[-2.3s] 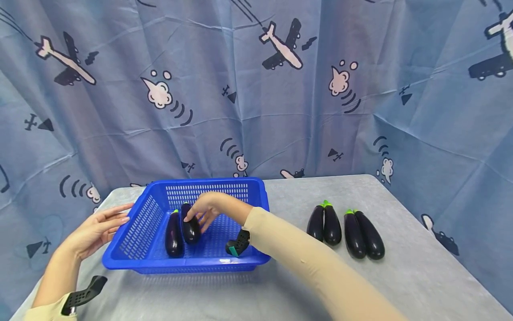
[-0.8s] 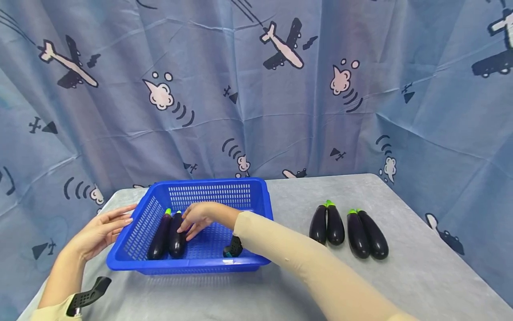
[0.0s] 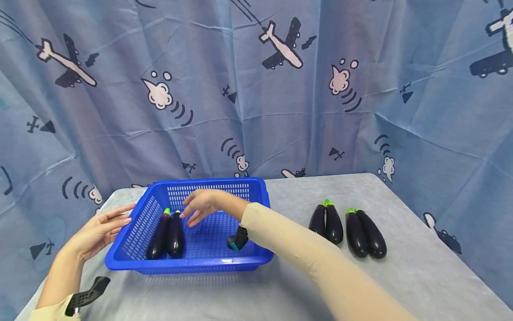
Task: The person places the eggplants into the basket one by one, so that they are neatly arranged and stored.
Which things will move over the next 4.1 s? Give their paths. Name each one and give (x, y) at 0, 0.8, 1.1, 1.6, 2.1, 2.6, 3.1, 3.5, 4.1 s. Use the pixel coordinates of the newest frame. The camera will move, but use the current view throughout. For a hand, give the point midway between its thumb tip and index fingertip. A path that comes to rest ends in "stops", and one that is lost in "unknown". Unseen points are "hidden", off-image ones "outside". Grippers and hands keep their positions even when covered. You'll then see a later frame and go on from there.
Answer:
right hand: (192, 210) (192, 210) (191, 212) (196, 210) (198, 206) (213, 204) (238, 197) (258, 191) (285, 187)

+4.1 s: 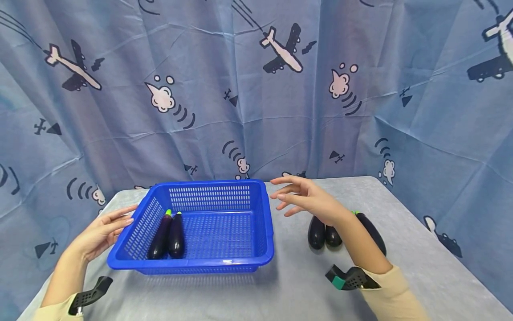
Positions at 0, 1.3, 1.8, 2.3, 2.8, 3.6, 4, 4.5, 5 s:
dark purple eggplant with green stem: (317, 231) (317, 231) (317, 231) (317, 231) (313, 230) (304, 223) stops
right hand: (284, 189) (312, 192) (317, 198) (318, 203) (313, 209) (307, 214) (305, 214) (302, 215) (303, 210)

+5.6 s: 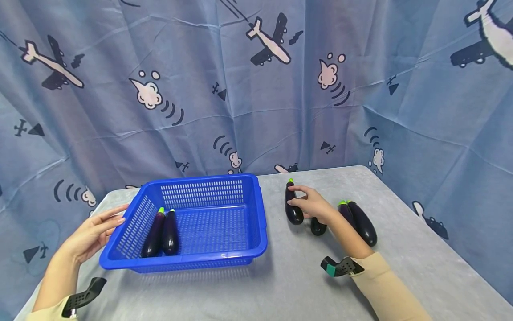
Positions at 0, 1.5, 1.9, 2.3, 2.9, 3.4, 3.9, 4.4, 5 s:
dark purple eggplant with green stem: (293, 203) (287, 192) (284, 191) (281, 190) (279, 189) (271, 186) (256, 183) (242, 179) (233, 181)
right hand: (297, 195) (298, 182) (294, 180) (291, 179) (289, 178) (281, 175) (265, 172) (252, 169) (242, 171)

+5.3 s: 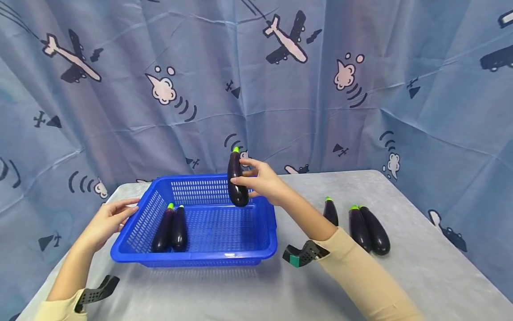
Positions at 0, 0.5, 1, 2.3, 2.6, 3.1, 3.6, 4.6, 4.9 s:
dark purple eggplant with green stem: (236, 179) (221, 179) (212, 186) (193, 205) (194, 210) (197, 215) (199, 224) (196, 231) (198, 231)
right hand: (245, 169) (228, 170) (218, 176) (199, 197) (199, 203) (201, 208) (205, 217) stops

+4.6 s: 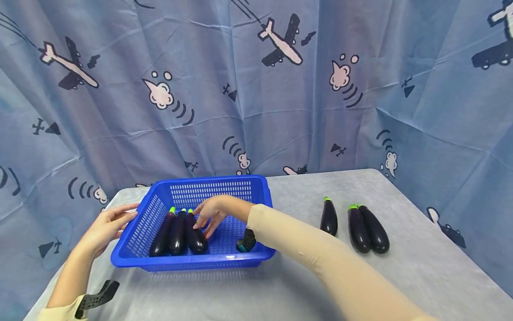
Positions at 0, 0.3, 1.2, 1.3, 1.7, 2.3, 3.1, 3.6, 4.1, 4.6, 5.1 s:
right hand: (203, 221) (205, 219) (207, 226) (205, 226) (205, 223) (208, 210) (208, 213) (204, 210) (211, 204) (233, 195) (257, 189)

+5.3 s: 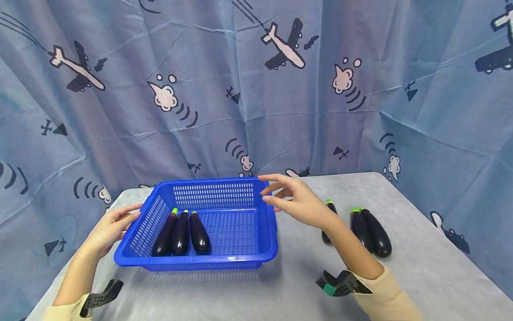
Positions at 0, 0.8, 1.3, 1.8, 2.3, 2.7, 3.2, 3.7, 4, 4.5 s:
right hand: (270, 189) (313, 179) (322, 178) (331, 182) (334, 191) (332, 197) (332, 203) (332, 208) stops

